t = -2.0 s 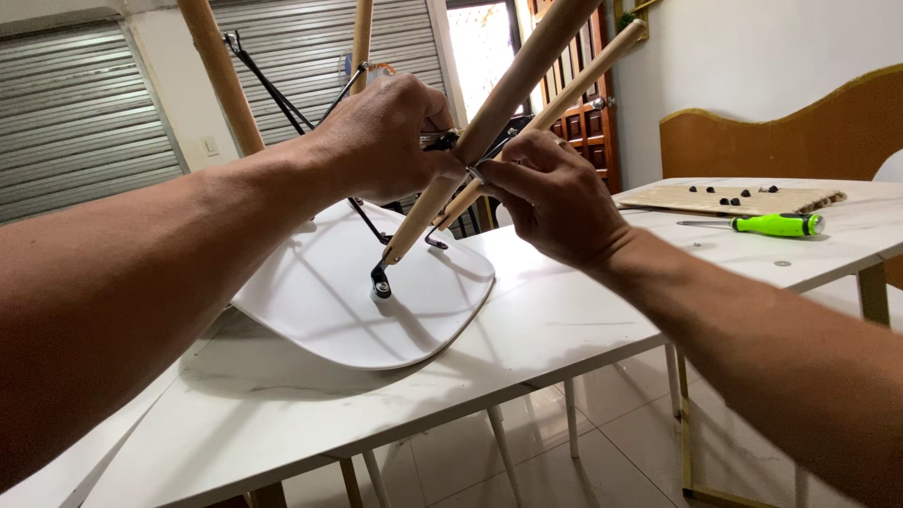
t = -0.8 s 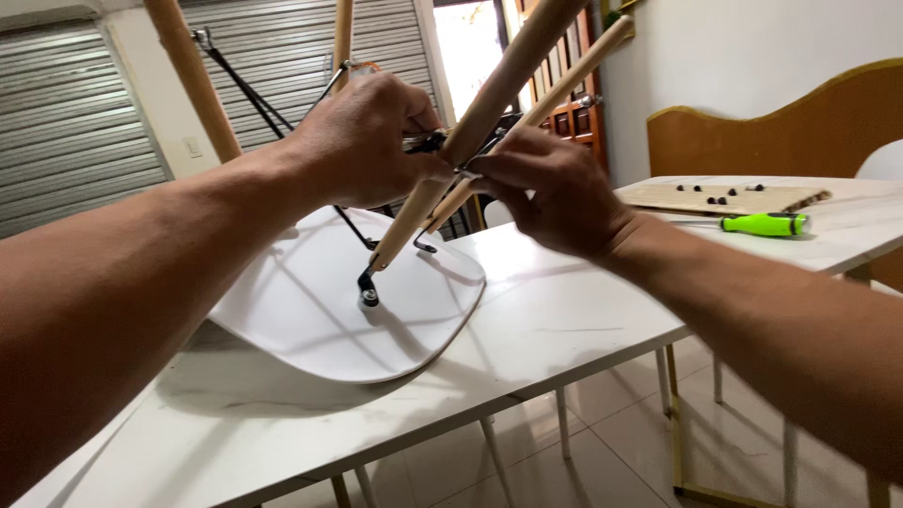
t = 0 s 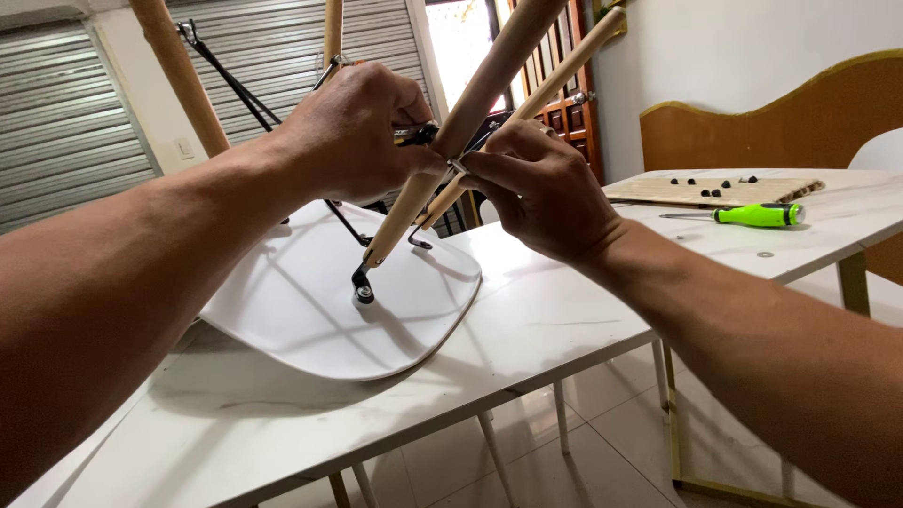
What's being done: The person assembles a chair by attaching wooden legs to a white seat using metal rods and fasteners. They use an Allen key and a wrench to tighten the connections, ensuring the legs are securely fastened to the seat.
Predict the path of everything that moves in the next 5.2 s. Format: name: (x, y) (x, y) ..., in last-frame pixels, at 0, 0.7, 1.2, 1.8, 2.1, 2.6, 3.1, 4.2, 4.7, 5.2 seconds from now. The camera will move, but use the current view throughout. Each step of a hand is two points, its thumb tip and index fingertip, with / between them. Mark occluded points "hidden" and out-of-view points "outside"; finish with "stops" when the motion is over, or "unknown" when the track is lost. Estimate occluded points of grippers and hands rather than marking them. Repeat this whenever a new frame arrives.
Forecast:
silver Allen key: (460, 168) (460, 170) (452, 185) (443, 204) (465, 192) (458, 171) stops
right hand: (463, 180)/(456, 165) (461, 183)/(450, 174) (462, 166)/(456, 150) (458, 169)/(428, 164) (458, 202)/(452, 203) (459, 184)/(456, 181) (458, 187)/(449, 174) (452, 189)/(450, 175) (464, 188)/(463, 176) (448, 176)/(433, 181)

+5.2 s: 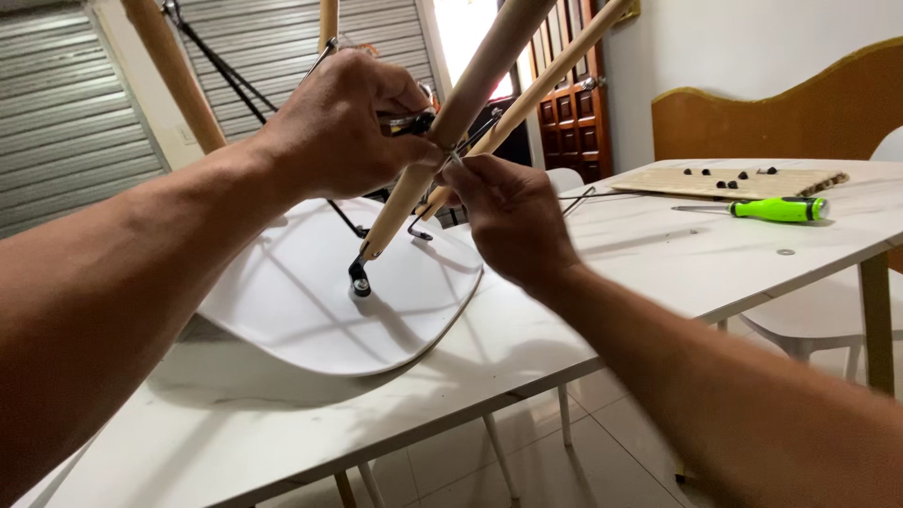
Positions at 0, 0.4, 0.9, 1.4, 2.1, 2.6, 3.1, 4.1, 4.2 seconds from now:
wooden chair leg: (456, 117) (474, 115) (472, 111) (457, 115) (461, 117) (453, 128) (457, 119) (463, 106) (462, 109)
right hand: (448, 164)/(432, 168) (467, 154)/(459, 122) (449, 143)/(411, 126) (468, 173)/(470, 171) (457, 173)/(455, 162) (458, 172)/(455, 160) (454, 161)/(467, 161) (460, 137)/(417, 134) (443, 113)/(396, 129)

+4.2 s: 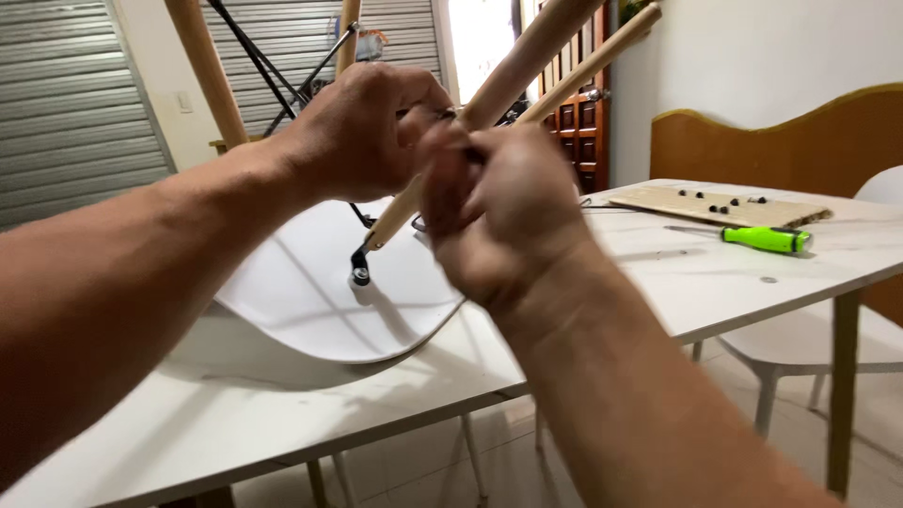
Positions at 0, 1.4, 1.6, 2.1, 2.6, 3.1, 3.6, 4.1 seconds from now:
silver Allen key: hidden (466, 159) (467, 161) (465, 159) (463, 151) (428, 198) (434, 196) (525, 248)
small metal wrench: hidden (422, 118) (423, 117) (421, 118) (415, 109) (419, 130) (421, 110) (394, 64)
wooden chair leg: (484, 109) (467, 118) (466, 121) (466, 121) (459, 118) (471, 125) (484, 113) (484, 113)
left hand: (444, 149)/(437, 123) (441, 159)/(440, 123) (438, 160)/(438, 127) (443, 160)/(439, 122) (446, 149)/(446, 113) (437, 154)/(438, 126) (411, 120)/(425, 116) (386, 73)/(404, 74)
right hand: (469, 110)/(422, 121) (471, 171)/(471, 158) (469, 171)/(466, 161) (469, 170)/(466, 158) (457, 154)/(465, 159) (458, 160)/(429, 166) (453, 171)/(436, 186) (528, 224)/(515, 232)

